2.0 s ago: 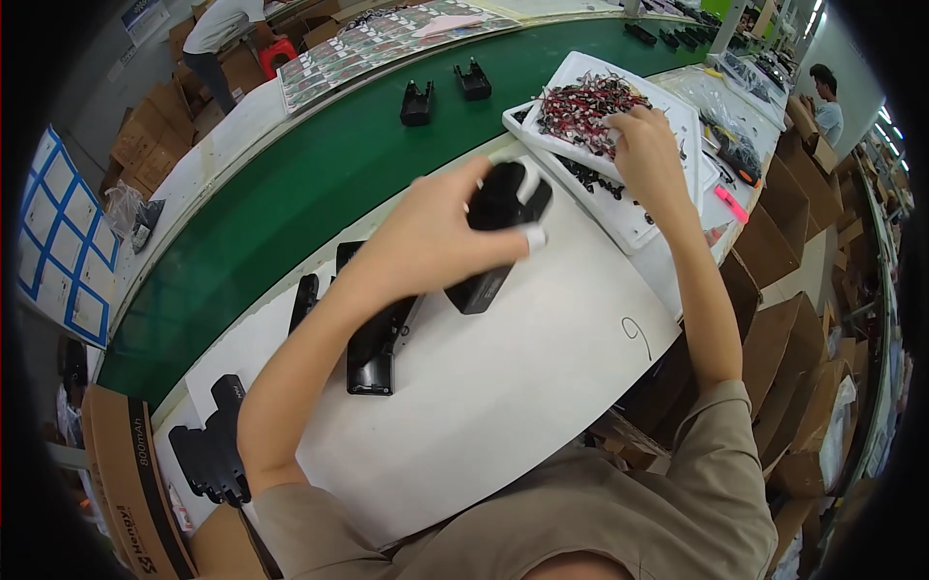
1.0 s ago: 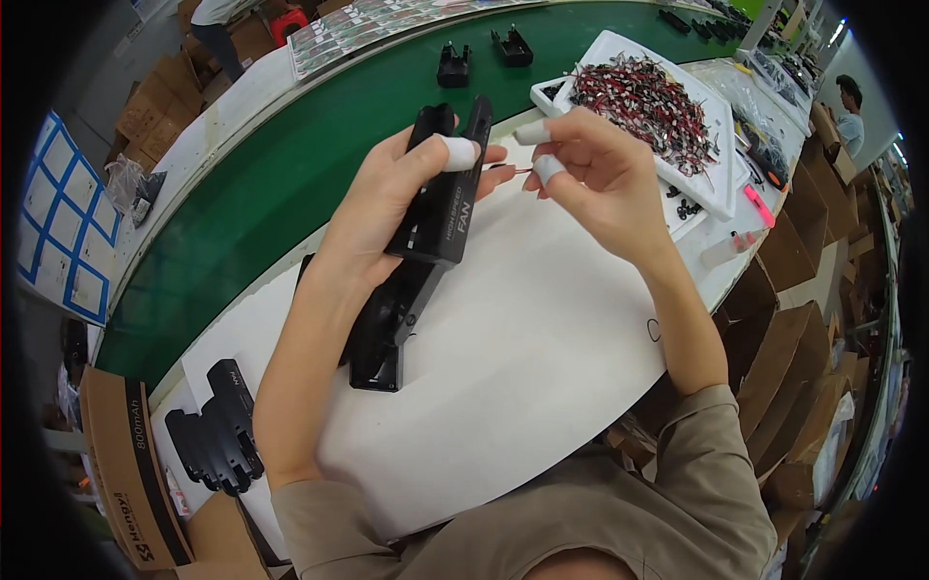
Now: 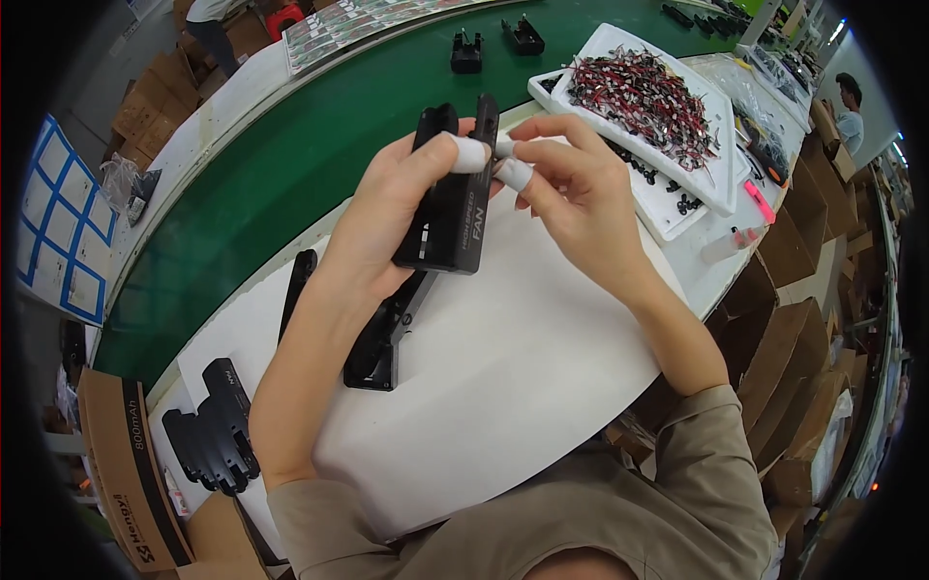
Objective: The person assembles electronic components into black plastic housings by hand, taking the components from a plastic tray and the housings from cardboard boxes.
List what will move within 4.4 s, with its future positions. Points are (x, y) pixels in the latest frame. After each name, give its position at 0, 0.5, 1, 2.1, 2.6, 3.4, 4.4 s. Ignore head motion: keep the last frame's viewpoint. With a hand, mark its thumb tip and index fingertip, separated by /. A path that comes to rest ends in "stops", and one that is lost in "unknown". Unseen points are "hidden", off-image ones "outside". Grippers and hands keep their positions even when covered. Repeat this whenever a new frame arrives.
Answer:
black plastic fan housing: (449, 188) (464, 187) (511, 226) (491, 239) (502, 240) stops
small component with red and black wires: (495, 162) (538, 132) (509, 165) (520, 177) (524, 179) (521, 188) (517, 186)
left hand: (468, 136)/(486, 144) (489, 166)/(456, 120) (493, 167)/(524, 171) (497, 165)/(523, 196) (495, 169)/(531, 203) (494, 171)/(526, 178) (487, 165)/(525, 197)
right hand: (518, 169)/(510, 153) (549, 145)/(548, 127) (534, 178)/(531, 142) (532, 188)/(560, 127) (527, 191)/(559, 137) (523, 194)/(542, 129) (529, 197)/(553, 132)

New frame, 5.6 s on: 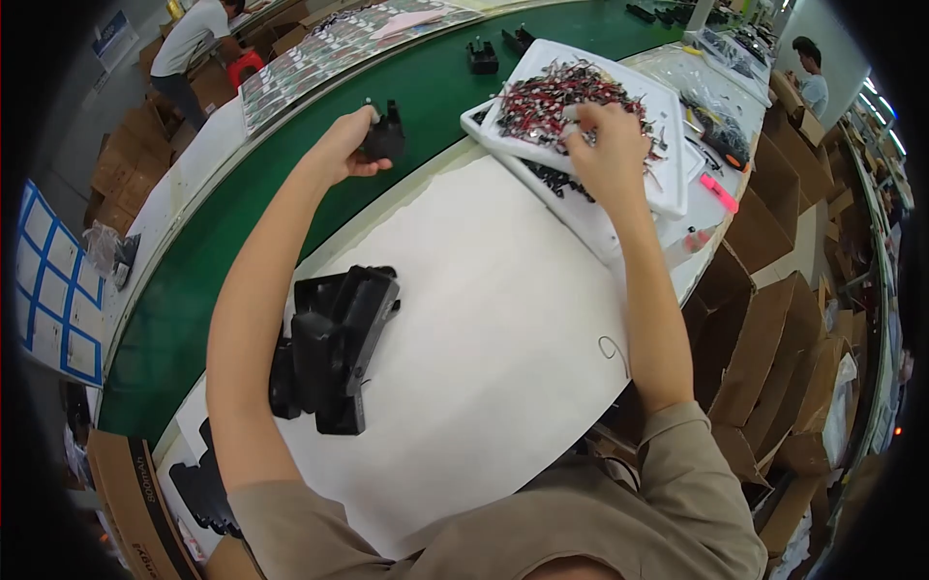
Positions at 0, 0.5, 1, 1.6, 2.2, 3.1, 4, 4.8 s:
black plastic fan housing: (383, 136) (422, 89) stops
black plastic fan housing: (369, 312) (369, 312) (401, 276) (366, 255) (370, 221) (357, 237) (429, 264) (430, 262)
small component with red and black wires: hidden hidden hidden hidden (515, 182) (465, 191) (447, 213) (435, 216)
left hand: (379, 118)/(388, 134) (400, 213)/(367, 200) (424, 299)/(399, 243) (370, 262)/(378, 188) (372, 253)/(372, 198) (324, 184)/(377, 187) (393, 205)/(450, 225) (395, 210)/(457, 221)
right hand: (571, 133)/(574, 118) (548, 136)/(553, 130) (548, 135)/(541, 120) (542, 141)/(537, 109) (509, 151)/(498, 134) (479, 160)/(472, 185) (461, 209)/(457, 203) (454, 220)/(461, 186)

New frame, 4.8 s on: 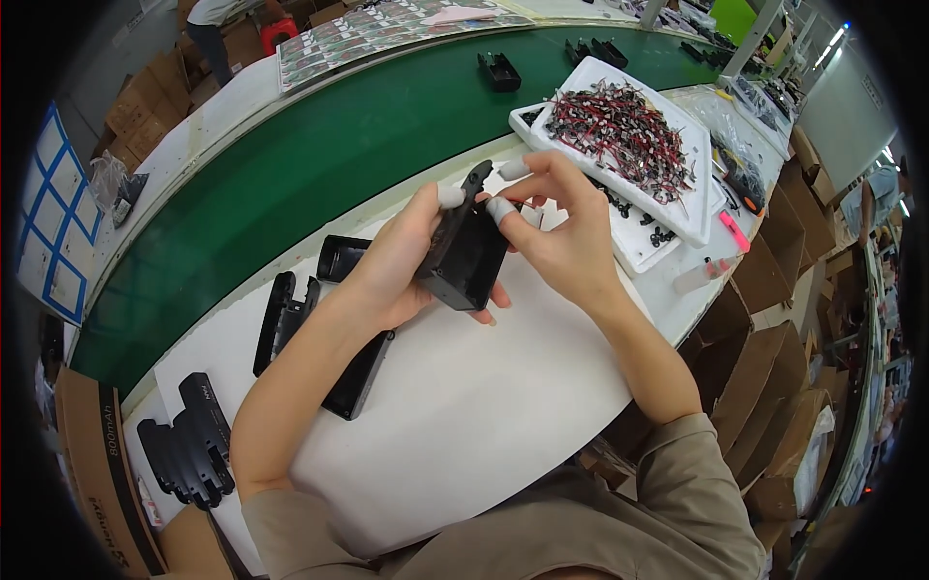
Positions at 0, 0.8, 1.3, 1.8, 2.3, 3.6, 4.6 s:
black plastic fan housing: (464, 246) (470, 257) (466, 241) (392, 157) (426, 94) (514, 69) (514, 69)
black plastic fan housing: (343, 257) (343, 257) (343, 257) (343, 257) (343, 257) (424, 208) (448, 266)
small component with red and black wires: hidden hidden hidden (499, 242) (491, 234) (527, 165) (484, 209)
left hand: (447, 184)/(504, 209) (451, 196)/(495, 242) (457, 185)/(497, 212) (392, 129)/(411, 158) (416, 79)/(425, 96) (457, 240)/(408, 184) (475, 272)/(483, 215)
right hand: (503, 207)/(517, 175) (499, 220)/(510, 169) (513, 209)/(530, 129) (521, 249)/(515, 232) (511, 240)/(512, 230) (535, 173)/(541, 158) (497, 221)/(510, 196)

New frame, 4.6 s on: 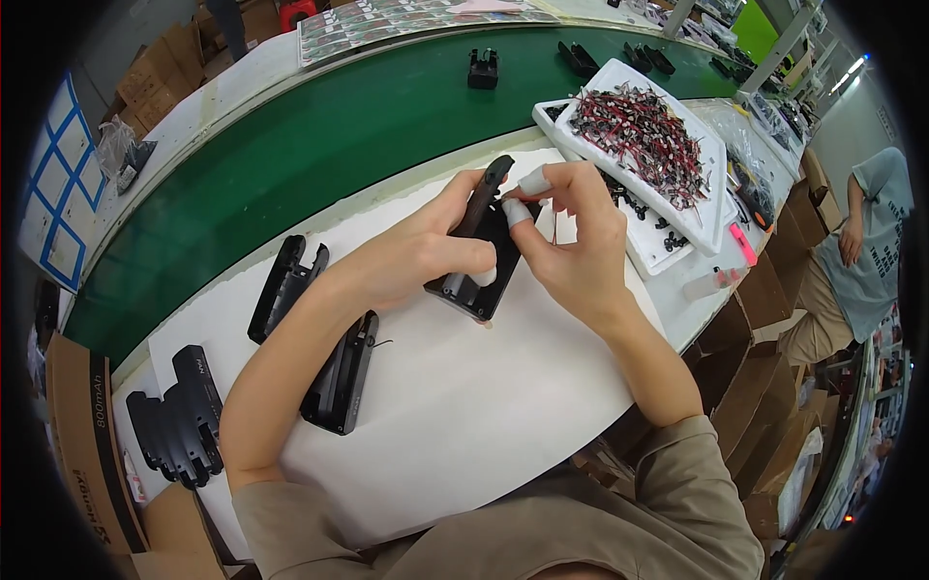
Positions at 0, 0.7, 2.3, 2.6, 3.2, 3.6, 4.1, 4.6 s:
black plastic fan housing: (476, 246) (481, 272) (484, 62) stops
black plastic fan housing: (286, 287) (286, 287) (300, 291) (299, 289) (457, 146) (459, 178) (499, 207) (502, 216)
small component with red and black wires: (507, 196) (500, 215) hidden hidden hidden hidden hidden hidden
small component with red and black wires: hidden hidden hidden hidden (637, 124) (584, 138) (529, 167) (530, 178)
left hand: (498, 257)/(505, 202) (471, 171)/(525, 238) (324, 262)/(273, 234) (311, 291)/(274, 286) (445, 111)/(475, 123) (463, 122)/(487, 143) (487, 153)/(525, 178) (492, 158)/(529, 194)
right hand: (521, 209)/(536, 184) (511, 226)/(527, 183) (631, 159)/(632, 148) (636, 137)/(638, 131) (650, 117)/(640, 115) (614, 135)/(607, 125) (552, 176)/(554, 151) (541, 191)/(558, 151)

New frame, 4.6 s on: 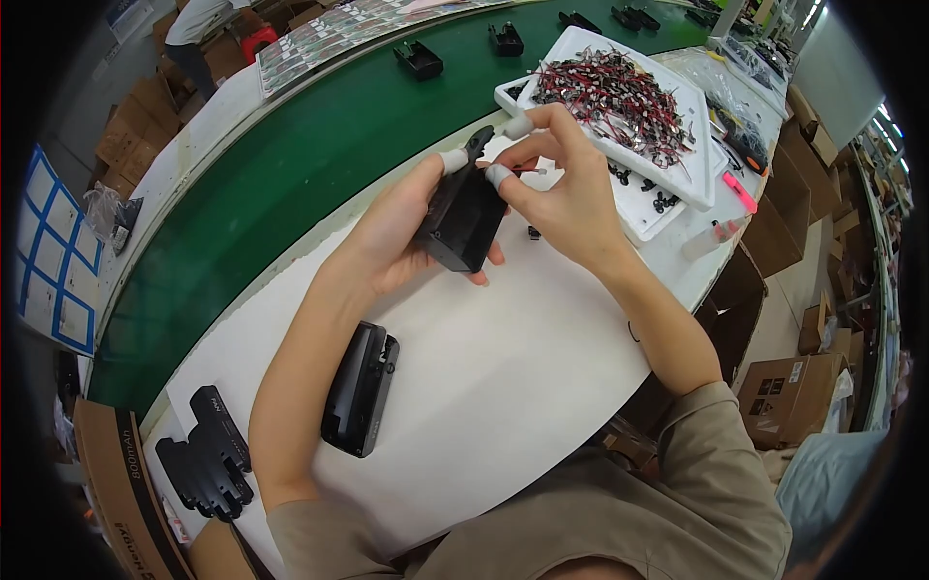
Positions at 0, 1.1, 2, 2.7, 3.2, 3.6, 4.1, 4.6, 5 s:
black plastic fan housing: (464, 210) (469, 218) (464, 200) (414, 64) (473, 39) stops
black plastic fan housing: (354, 386) (354, 386) (354, 386) (354, 386) (366, 369) (417, 272) (455, 182) (470, 92) (467, 105)
small component with red and black wires: (533, 232) (533, 232) (533, 232) (533, 232) (501, 218) (496, 193) (507, 147) (524, 126) (522, 131)
small component with red and black wires: (493, 165) (492, 171) (473, 161) hidden hidden hidden hidden hidden hidden
left hand: (449, 153)/(496, 181) (457, 162)/(500, 202) (449, 149)/(491, 180) (411, 69)/(397, 84) (386, 395)/(297, 381) (412, 327)/(363, 274) (474, 218)/(418, 182) (448, 128)/(440, 102) (443, 140)/(458, 119)
right hand: (508, 176)/(517, 132) (500, 180)/(514, 136) (496, 168)/(517, 104) (503, 175)/(510, 153) (534, 233)/(508, 209) (520, 197)/(499, 188) (509, 163)/(510, 153) (520, 142)/(519, 128) (533, 140)/(528, 125)

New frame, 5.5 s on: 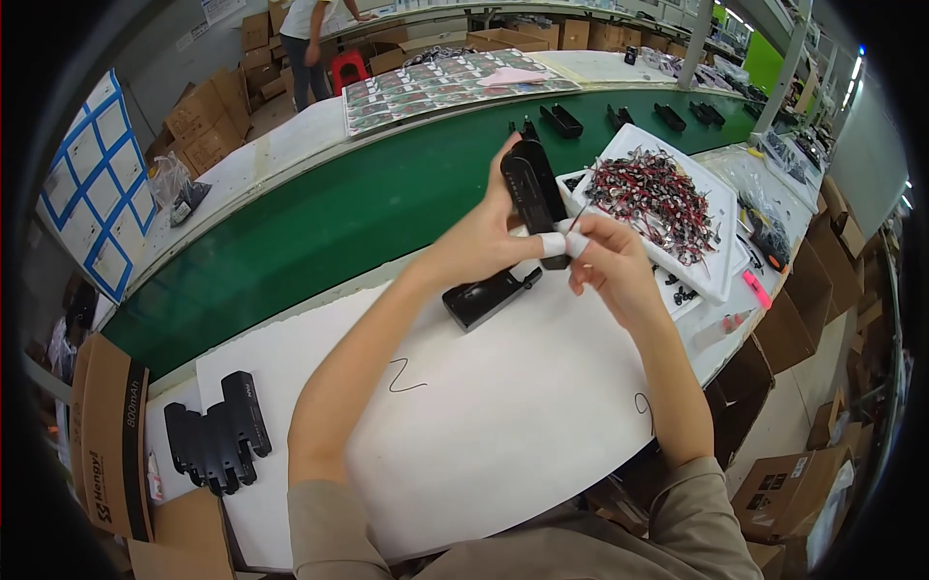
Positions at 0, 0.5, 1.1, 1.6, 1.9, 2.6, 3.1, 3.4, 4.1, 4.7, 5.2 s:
black plastic fan housing: (537, 200) (525, 238) (539, 262) (553, 267) (551, 264) (550, 275) (543, 273) (542, 271) (530, 220) (523, 138) (523, 138)
black plastic fan housing: (488, 296) (488, 296) (488, 296) (488, 296) (488, 296) (488, 296) (488, 296) (488, 296) (488, 296) (488, 296) (511, 277)
left hand: (558, 241)/(522, 144) (521, 182)/(549, 215) (546, 208)/(564, 238) (555, 211)/(574, 243) (546, 215)/(572, 234) (552, 214)/(577, 246) (554, 218)/(570, 253) (551, 218)/(565, 252) (540, 175)/(554, 204) (523, 158)/(513, 159) (500, 304)/(473, 264)
right hand: (572, 241)/(563, 235) (574, 229)/(579, 216) (569, 237)/(582, 233) (574, 233)/(589, 227) (573, 235)/(588, 231) (569, 244)/(589, 214) (565, 247)/(582, 221) (559, 241)/(573, 223) (579, 237)/(600, 189) (587, 223)/(596, 203) (612, 219)/(616, 216)

